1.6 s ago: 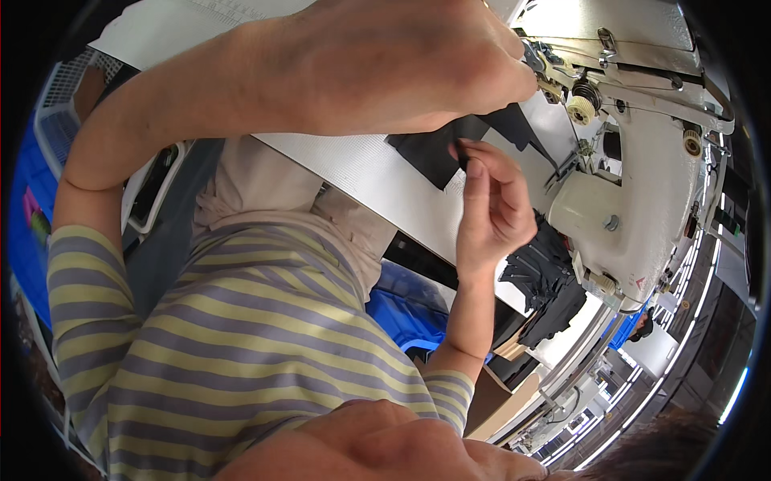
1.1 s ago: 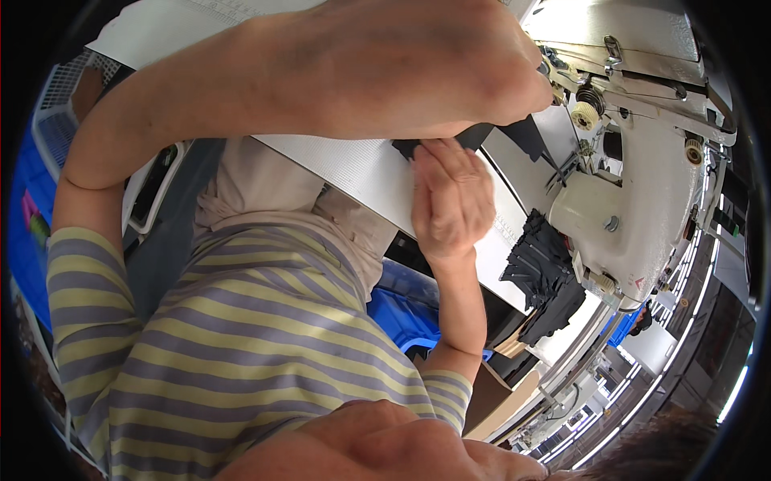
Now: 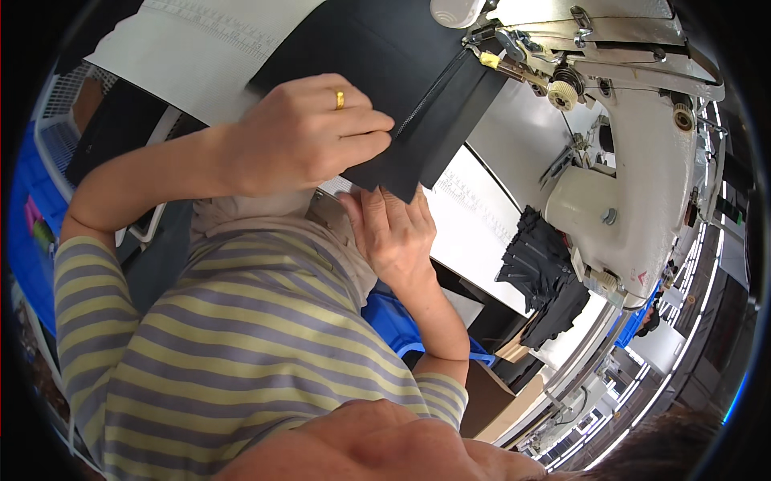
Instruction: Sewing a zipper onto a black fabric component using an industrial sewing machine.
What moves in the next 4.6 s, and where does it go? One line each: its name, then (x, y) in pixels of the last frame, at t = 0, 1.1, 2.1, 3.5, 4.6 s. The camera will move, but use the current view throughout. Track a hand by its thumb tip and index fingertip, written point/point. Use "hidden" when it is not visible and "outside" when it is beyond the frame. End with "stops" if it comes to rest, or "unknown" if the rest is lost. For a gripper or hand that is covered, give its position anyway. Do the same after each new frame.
black fabric panel with zipper: (392, 78) (386, 78) (381, 76) (394, 98) (412, 93)
left hand: (351, 141)/(380, 133) (343, 146)/(371, 144) (347, 206)/(371, 148) (428, 80)/(450, 57) (413, 85)/(441, 60)
right hand: (344, 192)/(364, 182) (344, 198)/(361, 182) (396, 178)/(400, 144) (394, 181)/(397, 144) (411, 152)/(413, 111)

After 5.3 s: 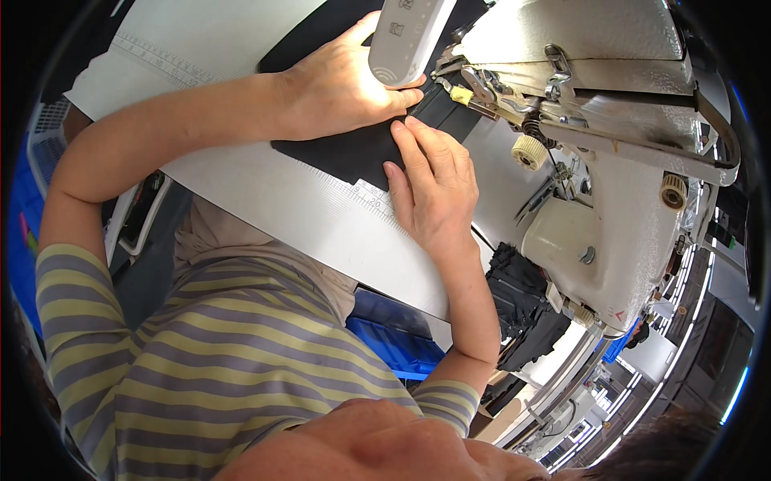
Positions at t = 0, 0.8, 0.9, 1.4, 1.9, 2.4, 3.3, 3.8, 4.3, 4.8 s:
black fabric panel with zipper: (385, 123) (427, 73) (428, 68) (428, 66) (428, 56) (432, 57) (430, 50) (433, 43) (422, 22) (414, 22)
left hand: (386, 111)/(415, 91) (390, 124)/(422, 93) (393, 122)/(420, 95) (398, 120)/(423, 94) (402, 111)/(426, 88) (395, 124)/(424, 93) (397, 117)/(418, 82) (401, 112)/(422, 79) (397, 109)/(417, 83) (379, 99)/(411, 85)
right hand: (392, 168)/(398, 128) (406, 142)/(417, 106) (411, 140)/(421, 103) (420, 128)/(427, 101) (489, 107)/(458, 106) (427, 121)/(439, 99) (673, 327)/(680, 319) (639, 328)/(628, 311) (633, 324)/(622, 315) (637, 300)/(635, 298)

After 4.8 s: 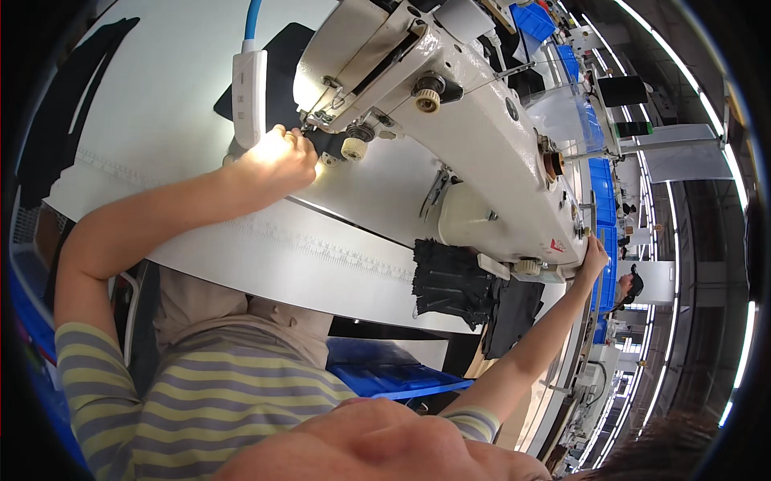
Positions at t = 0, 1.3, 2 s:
black fabric panel with zipper: (282, 94) (346, 171) (355, 166)
left hand: (277, 163)/(295, 143) (264, 162)/(294, 137) (283, 147)/(295, 136)
right hand: (590, 232)/(588, 232) (593, 236)/(588, 252) (581, 284)/(573, 268)

